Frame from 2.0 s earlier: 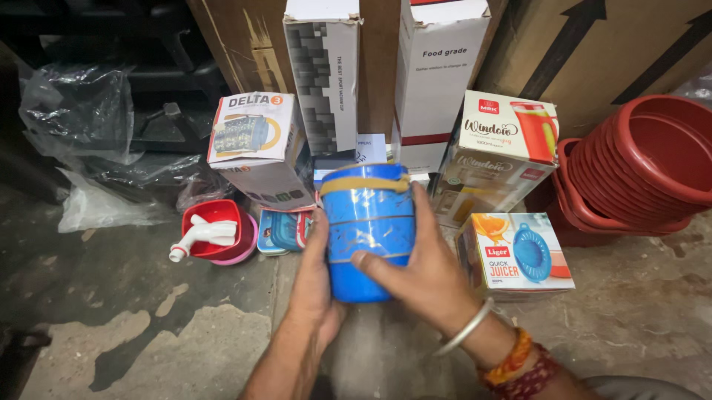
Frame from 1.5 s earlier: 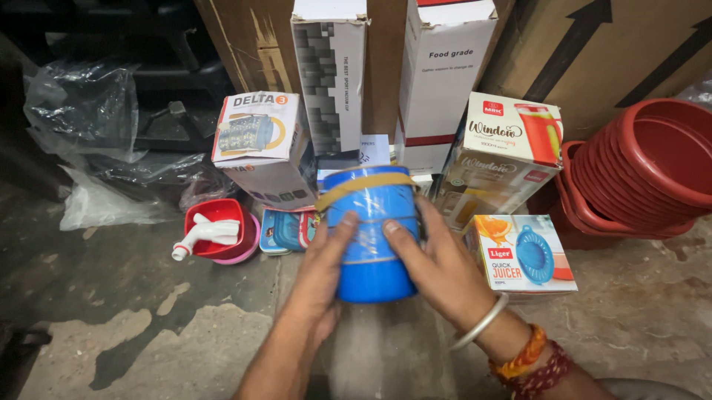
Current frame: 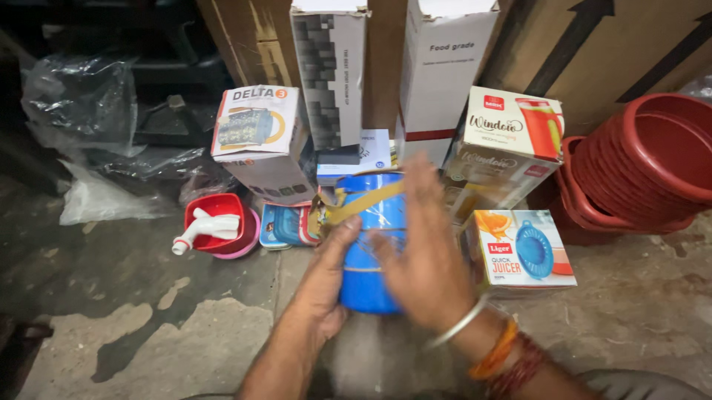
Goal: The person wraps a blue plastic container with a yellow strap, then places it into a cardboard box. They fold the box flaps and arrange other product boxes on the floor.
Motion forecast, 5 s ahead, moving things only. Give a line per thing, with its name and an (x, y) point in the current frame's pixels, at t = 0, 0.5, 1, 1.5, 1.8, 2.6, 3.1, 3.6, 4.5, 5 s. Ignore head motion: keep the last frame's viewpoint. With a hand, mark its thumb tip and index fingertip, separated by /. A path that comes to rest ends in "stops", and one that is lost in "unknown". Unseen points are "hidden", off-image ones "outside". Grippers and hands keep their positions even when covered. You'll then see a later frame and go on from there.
blue plastic container with yellow strap: (374, 241) (363, 246) (373, 235) (384, 237) (362, 233) (377, 213) (385, 216) (400, 239) (392, 234) (363, 221)
left hand: (351, 219)/(376, 219) (352, 226)/(373, 226) (330, 215)/(357, 205) (353, 218)/(372, 208) (342, 209)/(359, 197) (330, 211)/(371, 211) (325, 205)/(367, 198) (381, 228)/(380, 203) (350, 216)/(381, 209) (347, 212)/(341, 191)
right hand: (371, 231)/(414, 164) (362, 244)/(400, 177) (361, 239)/(405, 178) (400, 223)/(418, 177) (348, 288)/(385, 212) (410, 199)/(400, 180) (407, 212)/(400, 182) (409, 199)/(424, 158) (448, 184)/(409, 185) (345, 277)/(410, 194)

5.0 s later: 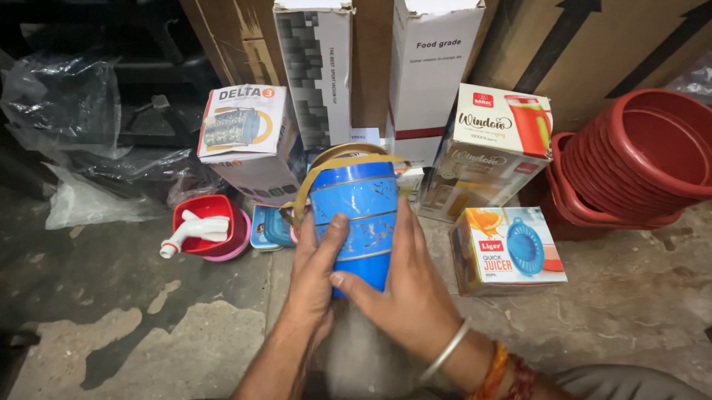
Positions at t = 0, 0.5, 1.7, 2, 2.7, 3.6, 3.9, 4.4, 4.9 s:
blue plastic container with yellow strap: (356, 222) (375, 232) (376, 241) (382, 241) (378, 234) (384, 230) (378, 230) stops
left hand: (339, 213)/(334, 192) (397, 264)/(342, 188) (318, 225)/(313, 215) (387, 252)/(349, 207) (396, 261)/(347, 198) (403, 267)/(349, 193) (386, 257)/(348, 195) (383, 259)/(349, 198) (383, 253)/(351, 197)
right hand: (339, 279)/(404, 194) (374, 250)/(403, 177) (412, 258)/(404, 239) (421, 243)/(418, 229) (396, 299)/(386, 288) (441, 239)/(433, 211) (374, 256)/(383, 215) (360, 253)/(380, 199) (357, 253)/(378, 196)

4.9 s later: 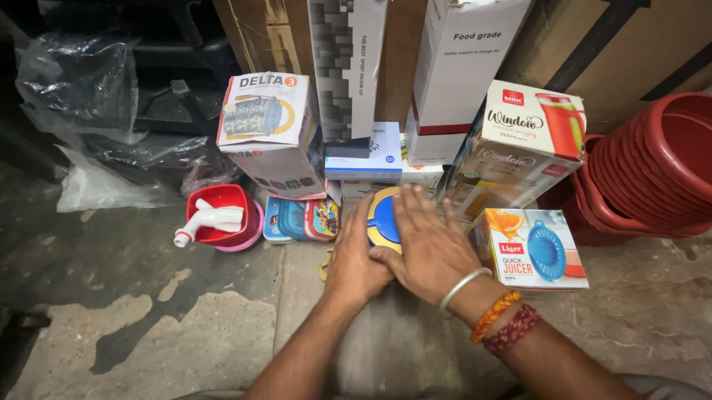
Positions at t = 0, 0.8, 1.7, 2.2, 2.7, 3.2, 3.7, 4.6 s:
left hand: (399, 249)/(368, 191) (398, 245)/(366, 208) (408, 255)/(364, 203) (401, 247)/(358, 202) (394, 240)/(364, 201) (408, 260)/(356, 202) (410, 259)/(361, 201) (403, 246)/(361, 199)
right hand: (374, 248)/(397, 191) (375, 240)/(396, 191) (388, 280)/(388, 222) (375, 285)/(383, 222) (362, 246)/(381, 193) (390, 240)/(413, 189) (393, 268)/(394, 210) (378, 235)/(405, 187)

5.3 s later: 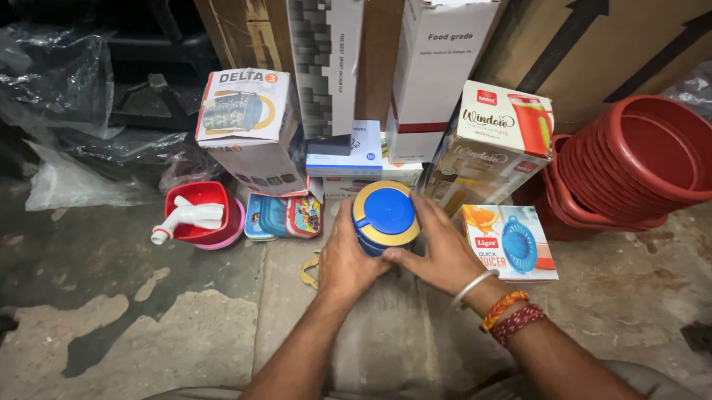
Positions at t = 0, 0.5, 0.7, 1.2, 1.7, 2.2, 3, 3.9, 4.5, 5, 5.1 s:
blue plastic container with yellow strap: (386, 220) (400, 210) (388, 209) (383, 211) (390, 223) (391, 224) (394, 226) (398, 212) (395, 207) (394, 219) (389, 219)
left hand: (399, 254)/(356, 199) (363, 197)/(352, 176) (326, 190)/(364, 208) (350, 210)/(335, 180) (348, 206)/(361, 206) (335, 197)/(373, 212) (351, 205)/(356, 194) (385, 229)/(333, 178) (315, 181)/(359, 184) (338, 194)/(342, 181) (334, 193)/(367, 201)
right hand: (388, 254)/(415, 192) (412, 217)/(442, 163) (420, 213)/(429, 160) (421, 201)/(419, 170) (419, 192)/(428, 160) (415, 196)/(423, 160) (425, 189)/(428, 164) (448, 165)/(417, 177) (431, 191)/(432, 158) (436, 187)/(432, 157) (424, 199)/(429, 152)

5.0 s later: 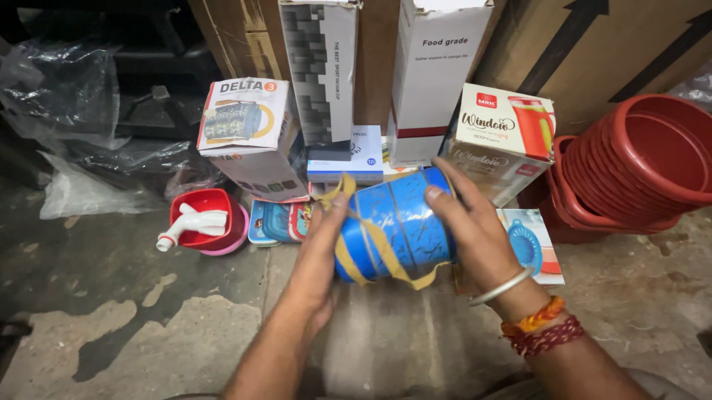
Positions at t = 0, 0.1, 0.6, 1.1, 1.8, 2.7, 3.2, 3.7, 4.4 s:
blue plastic container with yellow strap: (394, 226) (388, 225) (385, 231) (388, 235) (388, 233) (390, 218) (389, 228) (392, 235) (384, 238)
left hand: (337, 201)/(343, 187) (333, 200)/(368, 207) (307, 194)/(370, 202) (339, 209)/(344, 195) (325, 198)/(358, 205) (312, 191)/(367, 211) (331, 202)/(371, 211) (339, 203)/(356, 197) (338, 203)/(373, 219)
right hand: (434, 193)/(432, 162) (422, 205)/(428, 158) (417, 209)/(423, 162) (441, 183)/(423, 171) (410, 211)/(423, 162) (430, 205)/(440, 146) (434, 194)/(430, 162) (430, 194)/(431, 169) (397, 242)/(412, 171)

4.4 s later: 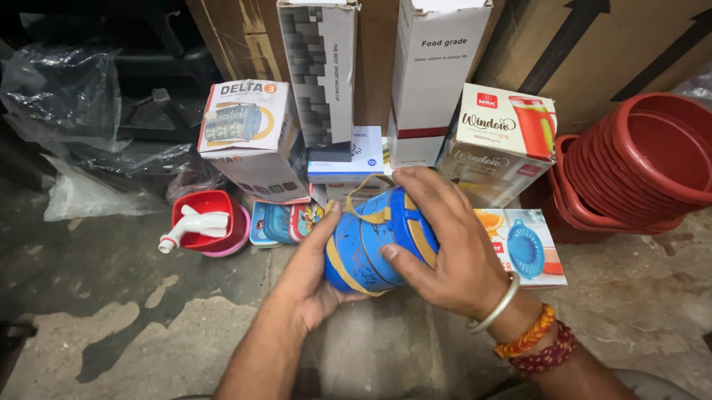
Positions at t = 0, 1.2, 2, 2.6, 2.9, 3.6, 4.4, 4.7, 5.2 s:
blue plastic container with yellow strap: (380, 241) (385, 239) (368, 251) (373, 247) (384, 246) (376, 246) (387, 241) (392, 238) (392, 237)
left hand: (334, 206)/(370, 221) (352, 208)/(387, 225) (300, 227)/(363, 238) (326, 213)/(357, 227) (342, 223)/(347, 201) (335, 225)/(327, 206) (304, 204)/(284, 190) (273, 158)/(182, 118) (274, 159)/(198, 152)
right hand: (393, 245)/(407, 173) (385, 249)/(399, 183) (381, 261)/(387, 188) (393, 228)/(409, 178) (409, 210)/(416, 197) (372, 274)/(393, 188) (382, 264)/(410, 180) (386, 263)/(408, 180) (388, 261)/(408, 180)

